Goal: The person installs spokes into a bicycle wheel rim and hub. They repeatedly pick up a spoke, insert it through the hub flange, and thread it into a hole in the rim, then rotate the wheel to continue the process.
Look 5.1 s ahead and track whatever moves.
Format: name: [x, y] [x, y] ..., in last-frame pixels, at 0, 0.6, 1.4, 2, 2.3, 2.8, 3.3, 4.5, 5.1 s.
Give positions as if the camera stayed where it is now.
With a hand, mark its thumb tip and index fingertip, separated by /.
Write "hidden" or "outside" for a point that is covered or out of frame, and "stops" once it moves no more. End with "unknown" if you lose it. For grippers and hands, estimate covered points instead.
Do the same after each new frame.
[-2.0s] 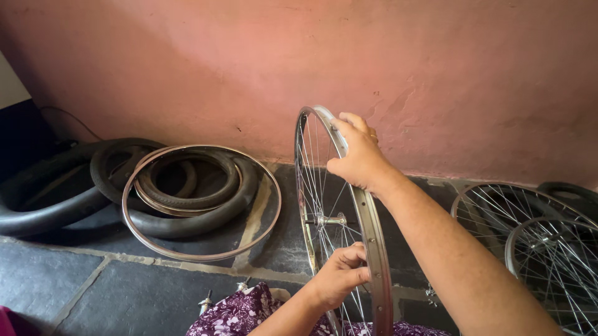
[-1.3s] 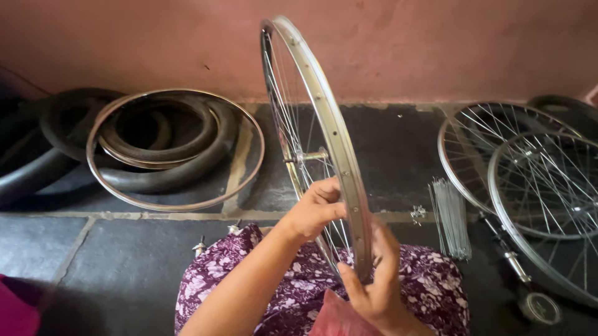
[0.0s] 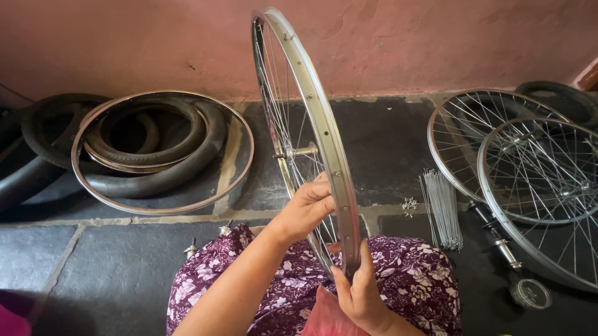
partly laced silver bicycle wheel: [304, 151] [303, 151] [302, 147] [279, 148] [285, 155] [272, 153] [270, 147] [259, 139] [258, 141]
left hand: [343, 202]/[351, 206] [338, 201]/[346, 206] [322, 183]/[338, 175] [275, 194]/[233, 146] [256, 251]/[248, 192] [226, 270]/[215, 221] [224, 260]/[213, 207] [179, 197]/[159, 150] [178, 203]/[159, 154]
right hand: [335, 272]/[360, 238] [333, 273]/[358, 240] [316, 266]/[330, 226] [277, 286]/[264, 268] [358, 204]/[358, 206] [431, 219]/[433, 220] [432, 221]/[438, 220] [383, 169]/[373, 169] [378, 168]/[367, 166]

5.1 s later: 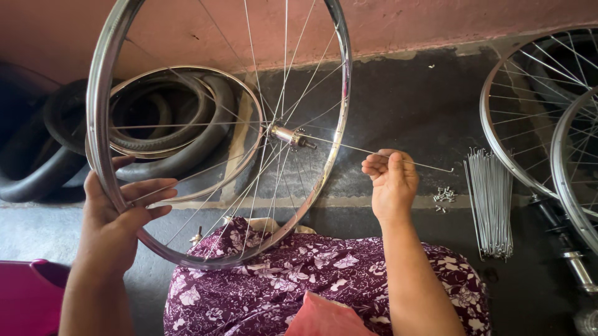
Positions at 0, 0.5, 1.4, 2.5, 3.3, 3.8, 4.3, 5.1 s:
partly laced silver bicycle wheel: [241, 131] [249, 132] [281, 132] [258, 129] [253, 132] [239, 135] stops
thin steel spoke: [372, 153] [345, 143] [322, 146] [226, 125] [221, 126] [201, 184] [219, 181] hidden
left hand: [147, 211]/[122, 157] [162, 212]/[136, 165] [266, 131]/[274, 126] [200, 95]/[169, 104] [174, 107]/[201, 87] [135, 218]/[177, 199] [179, 238]/[178, 206] [177, 245]/[183, 210]
right hand: [398, 155]/[385, 153] [367, 147]/[358, 144] [313, 149]/[334, 129] [299, 142]/[307, 129] [293, 143]/[300, 128] [288, 139]/[296, 124] [398, 181]/[404, 167] [445, 192]/[449, 188]

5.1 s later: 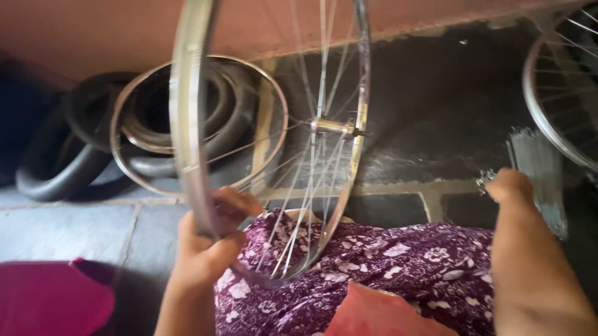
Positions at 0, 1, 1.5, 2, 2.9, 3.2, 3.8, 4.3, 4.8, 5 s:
partly laced silver bicycle wheel: [290, 126] [345, 135] [338, 140] [313, 148] [326, 150] [327, 149] [324, 149] [318, 152] [320, 148] [322, 146]
small metal spoke nipple: hidden [357, 294] [369, 305] [455, 247] [403, 207] [406, 216] [394, 223] [387, 223] hidden hidden
left hand: [238, 241]/[242, 206] [374, 211]/[385, 206] [396, 221]/[404, 219] [370, 210]/[381, 208] [394, 191]/[402, 185] [391, 191]/[400, 186] [385, 196]/[396, 190] [377, 200]/[390, 199] [377, 201]/[389, 197] [381, 195]/[394, 198]
right hand: [480, 174]/[484, 170] [362, 294]/[359, 291] [377, 307]/[376, 301] [464, 252]/[463, 244] [413, 217]/[410, 209] [411, 222]/[412, 216] [402, 242]/[396, 232] [396, 246]/[391, 229] [381, 262]/[417, 250] [382, 260]/[418, 248]

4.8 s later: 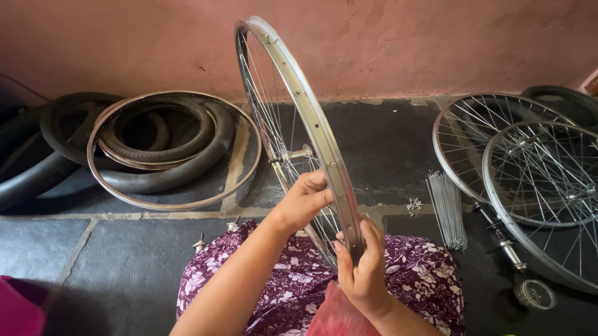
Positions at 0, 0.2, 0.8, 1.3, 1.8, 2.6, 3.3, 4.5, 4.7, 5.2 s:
left hand: [337, 193]/[345, 191] [340, 189]/[348, 194] [334, 196]/[340, 182] [337, 198]/[349, 209] [344, 197]/[347, 191] [342, 196]/[347, 184] [340, 198]/[349, 193] [346, 199]/[358, 196] [327, 206]/[345, 190] [359, 251]/[356, 237]
right hand: [339, 244]/[365, 223] [340, 243]/[365, 222] [341, 244]/[364, 224] [339, 246]/[360, 225] [340, 245]/[361, 221] [337, 232]/[353, 195] [335, 243]/[360, 206] [335, 203]/[344, 167] [327, 219]/[345, 177] [351, 257]/[385, 205]

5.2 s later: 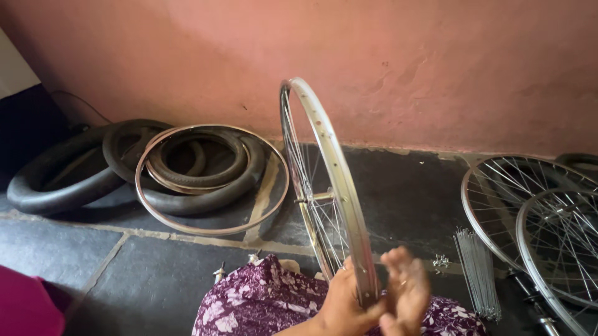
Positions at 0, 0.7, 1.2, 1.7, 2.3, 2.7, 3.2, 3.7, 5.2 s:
partly laced silver bicycle wheel: [323, 196] [327, 196] [326, 196] [312, 183] [308, 178] [308, 166] [294, 176] [318, 187] [301, 179]
thin steel spoke: hidden hidden hidden hidden hidden hidden hidden [440, 217] [379, 212]
left hand: [384, 303]/[382, 287] [381, 314]/[377, 304] [380, 318]/[374, 309] [311, 267]/[301, 252] [293, 280]/[258, 251] [266, 215]/[251, 154] [247, 254]/[228, 190] [251, 260]/[242, 197] [230, 233]/[221, 171]
right hand: [377, 308]/[415, 258] [331, 203]/[344, 159] [337, 210]/[365, 158] [408, 247]/[418, 232] [456, 282]/[466, 279] [449, 290]/[463, 289] [469, 279]/[479, 279] [436, 224]/[431, 219] [415, 221]/[397, 218]

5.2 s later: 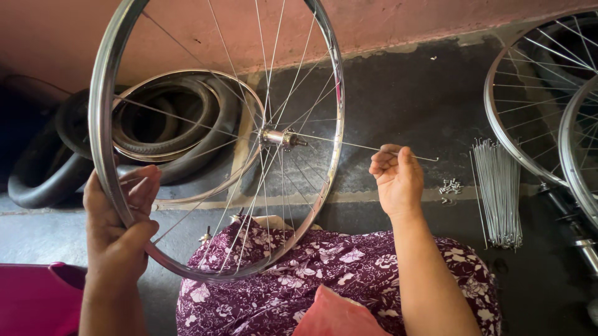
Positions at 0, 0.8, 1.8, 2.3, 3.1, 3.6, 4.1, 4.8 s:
partly laced silver bicycle wheel: [235, 134] [242, 134] [274, 131] [281, 132] [278, 135] [255, 138] [254, 132] [228, 125]
thin steel spoke: [363, 147] [345, 143] [326, 140] [250, 149] [235, 164] hidden hidden hidden
left hand: [152, 226]/[110, 157] [162, 231]/[117, 163] [261, 134]/[267, 126] [190, 142]/[203, 135] [235, 123]/[181, 93] [199, 135]/[215, 105] [179, 210]/[198, 205] [180, 228]/[162, 207]
right hand: [408, 150]/[386, 149] [382, 144]/[374, 144] [307, 145]/[339, 113] [304, 146]/[335, 114] [302, 147]/[312, 133] [288, 147]/[300, 131] [290, 147]/[300, 131] [443, 200]/[464, 195]

